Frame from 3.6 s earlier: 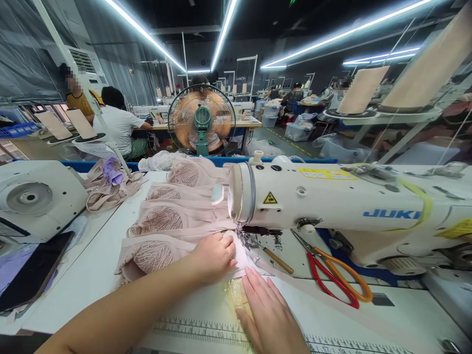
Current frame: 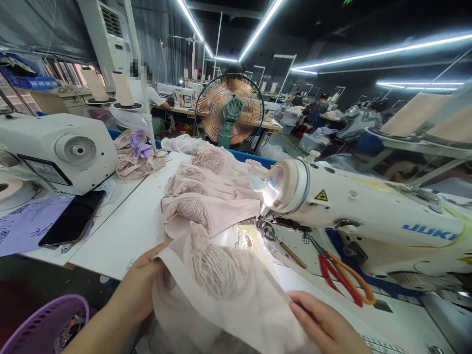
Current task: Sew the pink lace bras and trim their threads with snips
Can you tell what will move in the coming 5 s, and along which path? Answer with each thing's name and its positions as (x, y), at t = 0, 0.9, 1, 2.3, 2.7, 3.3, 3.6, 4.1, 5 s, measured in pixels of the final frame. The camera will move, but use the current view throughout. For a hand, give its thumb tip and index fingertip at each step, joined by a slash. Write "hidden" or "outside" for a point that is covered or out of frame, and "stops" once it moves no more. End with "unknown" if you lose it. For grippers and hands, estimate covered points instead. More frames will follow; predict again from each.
pink lace bra: (218, 290) (209, 223) (210, 223) (211, 224) (210, 221) (210, 217) (208, 214) (210, 209) (219, 243)
left hand: (179, 253)/(184, 249) (259, 258)/(257, 247) (258, 258)/(255, 244) (262, 256)/(250, 245) (264, 249)/(253, 239) (256, 253)/(257, 248) (245, 243)/(254, 240) (244, 228)/(252, 226) (166, 217)/(172, 213)
right hand: (285, 293)/(271, 294) (258, 258)/(249, 244) (267, 272)/(254, 256) (275, 293)/(258, 275) (280, 290)/(263, 271) (270, 276)/(257, 256) (263, 266)/(254, 248) (266, 264)/(254, 251) (335, 325)/(324, 336)

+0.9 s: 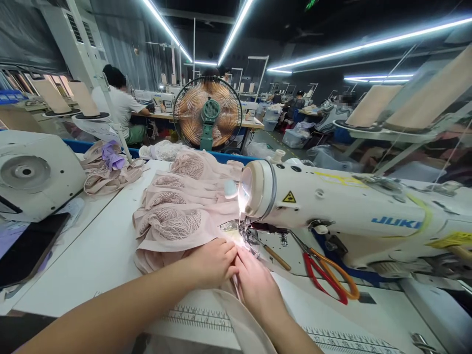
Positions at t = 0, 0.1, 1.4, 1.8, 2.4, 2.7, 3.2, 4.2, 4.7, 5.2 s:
pink lace bra: (188, 236) (189, 236) (190, 236) (189, 233) (187, 230) (185, 226) (187, 220) (187, 263) (180, 262) (194, 258)
left hand: (240, 268)/(239, 255) (240, 268)/(237, 253) (245, 265)/(233, 254) (246, 257)/(236, 246) (238, 263)/(240, 257) (227, 253)/(237, 248) (225, 236)/(234, 232) (128, 241)/(141, 233) (167, 200)/(166, 205) (227, 217)/(223, 212)
right hand: (240, 269)/(231, 253) (250, 282)/(236, 266) (259, 306)/(241, 287) (264, 301)/(246, 282) (254, 286)/(240, 265) (246, 276)/(236, 257) (248, 274)/(236, 260) (310, 348)/outside (247, 258)/(238, 255) (213, 288)/(216, 255)

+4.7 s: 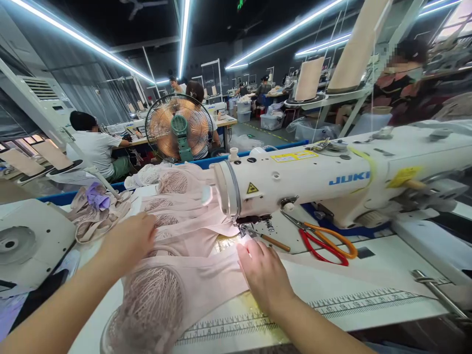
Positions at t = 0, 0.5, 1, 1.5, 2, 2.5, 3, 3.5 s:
pink lace bra: (181, 283) (200, 274) (193, 284) (196, 282) (199, 282) (198, 280) (199, 276) (197, 273)
left hand: (152, 228)/(155, 232) (220, 222)/(217, 218) (232, 258)/(235, 246) (234, 252)/(235, 242) (234, 256)/(236, 245) (234, 254)/(235, 242) (233, 248)/(234, 240) (231, 245)/(231, 244)
right hand: (246, 257)/(237, 256) (223, 298)/(218, 263) (233, 283)/(226, 258) (256, 292)/(247, 273) (257, 296)/(246, 276) (256, 293)/(246, 275) (255, 288)/(244, 269) (251, 284)/(239, 262)

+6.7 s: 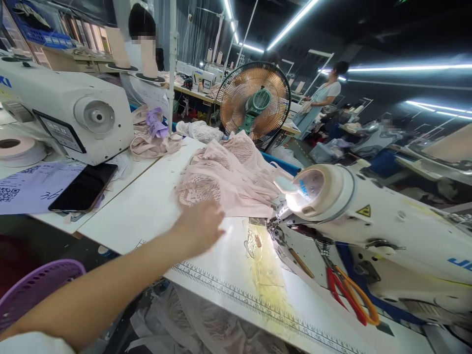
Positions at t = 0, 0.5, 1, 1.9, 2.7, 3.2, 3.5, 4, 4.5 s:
pink lace bra: (214, 192) (257, 161) stops
pink lace bra: hidden (303, 345) (272, 299) (220, 229) (213, 217) (217, 212) stops
left hand: (219, 235)/(221, 221) outside/(270, 344) (246, 230)/(247, 230) (241, 224)/(240, 226) (270, 245)/(269, 229) (271, 234)/(269, 231) (260, 250)/(269, 251) (255, 229)/(265, 231) (251, 223)/(259, 222)

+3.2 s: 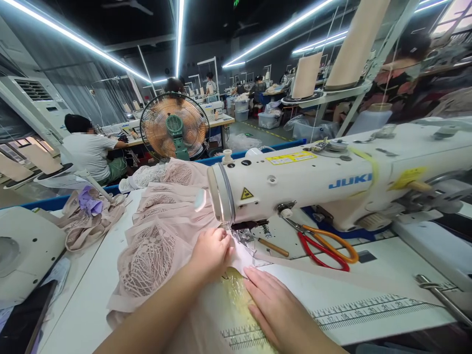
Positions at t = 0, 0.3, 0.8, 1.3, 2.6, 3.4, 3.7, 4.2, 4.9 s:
pink lace bra: (168, 267) (168, 267) (167, 262) (168, 261) (187, 311) (190, 280) (189, 283) (191, 287) (194, 287)
left hand: (230, 250)/(231, 245) (228, 275)/(240, 266) (219, 253)/(230, 246) (212, 248)/(222, 240) (125, 298)/(140, 283) (224, 226)/(221, 219) (225, 239)/(225, 237) (230, 261)/(233, 253) (228, 259)/(231, 254)
right hand: (254, 299)/(242, 284) (237, 290)/(228, 271) (232, 286)/(228, 266) (197, 331)/(201, 334) unknown

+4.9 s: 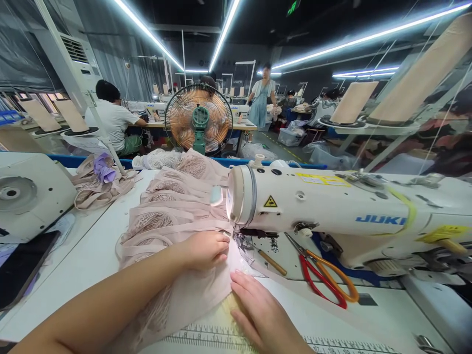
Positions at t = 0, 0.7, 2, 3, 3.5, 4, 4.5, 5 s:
pink lace bra: (181, 273) (181, 266) (167, 245) (164, 221) (176, 201) stops
pink lace bra: hidden hidden hidden hidden hidden (180, 329) (172, 254) (163, 253)
left hand: (225, 258)/(229, 253) (225, 248)/(230, 245) (212, 253)/(221, 249) (162, 254)/(168, 234) unknown
right hand: (238, 307)/(229, 285) (241, 296)/(234, 274) (241, 325)/(231, 287) unknown

